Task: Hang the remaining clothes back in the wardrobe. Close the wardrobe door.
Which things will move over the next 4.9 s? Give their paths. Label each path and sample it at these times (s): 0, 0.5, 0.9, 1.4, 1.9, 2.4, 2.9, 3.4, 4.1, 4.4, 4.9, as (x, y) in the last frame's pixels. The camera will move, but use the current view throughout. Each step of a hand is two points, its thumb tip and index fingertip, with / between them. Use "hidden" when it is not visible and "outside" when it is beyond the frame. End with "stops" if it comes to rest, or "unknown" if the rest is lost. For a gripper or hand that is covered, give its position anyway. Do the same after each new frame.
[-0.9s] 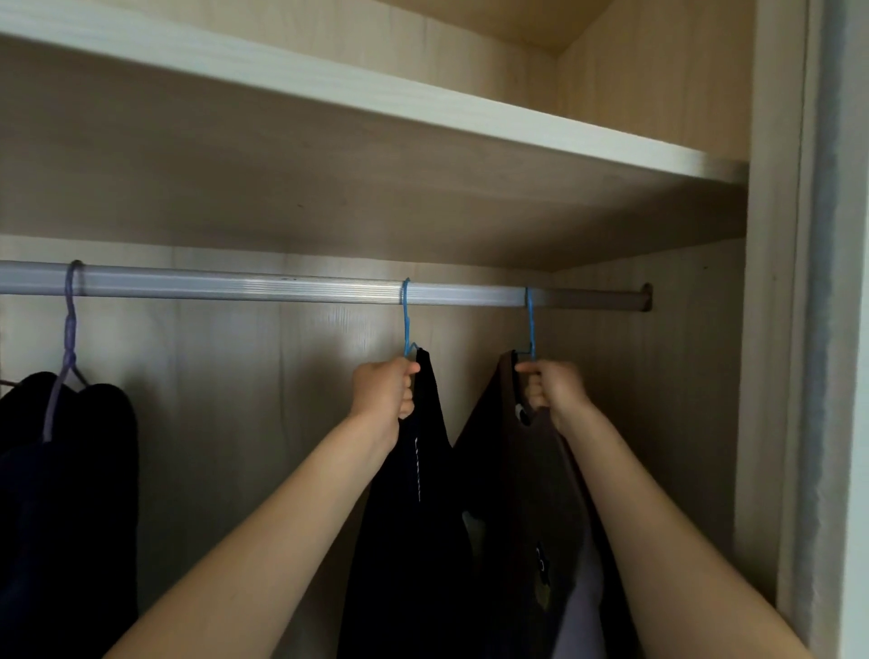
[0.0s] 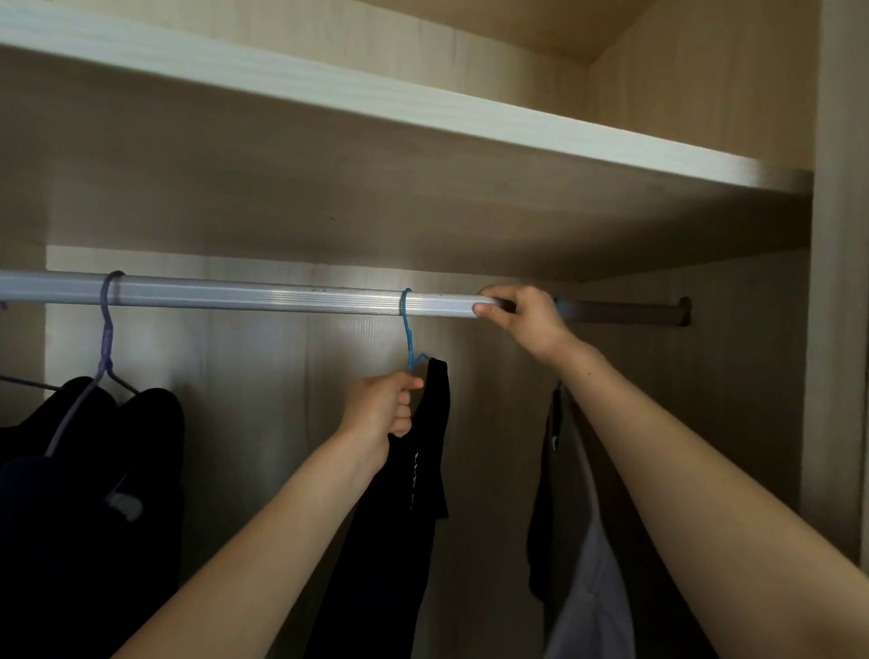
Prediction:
black lettered shirt on blue hanger: (387, 537) (410, 591) stops
navy jacket with logo patch on purple hanger: (88, 537) (88, 537) outside (230, 624) outside stops
black top on purple hanger: (20, 435) (20, 435) (20, 435) (20, 435) outside outside outside outside stops
left hand: (415, 385)/(417, 385) (386, 369)/(379, 377) (81, 411)/(66, 417) (204, 403)/(228, 404) (10, 374)/outside outside outside outside/(10, 588) outside outside outside
right hand: (476, 306)/(482, 315) (478, 306)/(482, 293) (477, 309)/(481, 294) (474, 313)/(480, 297) (470, 311)/(470, 301) (476, 313)/(484, 299) (474, 312)/(480, 298) (449, 538)/(427, 514) outside outside outside

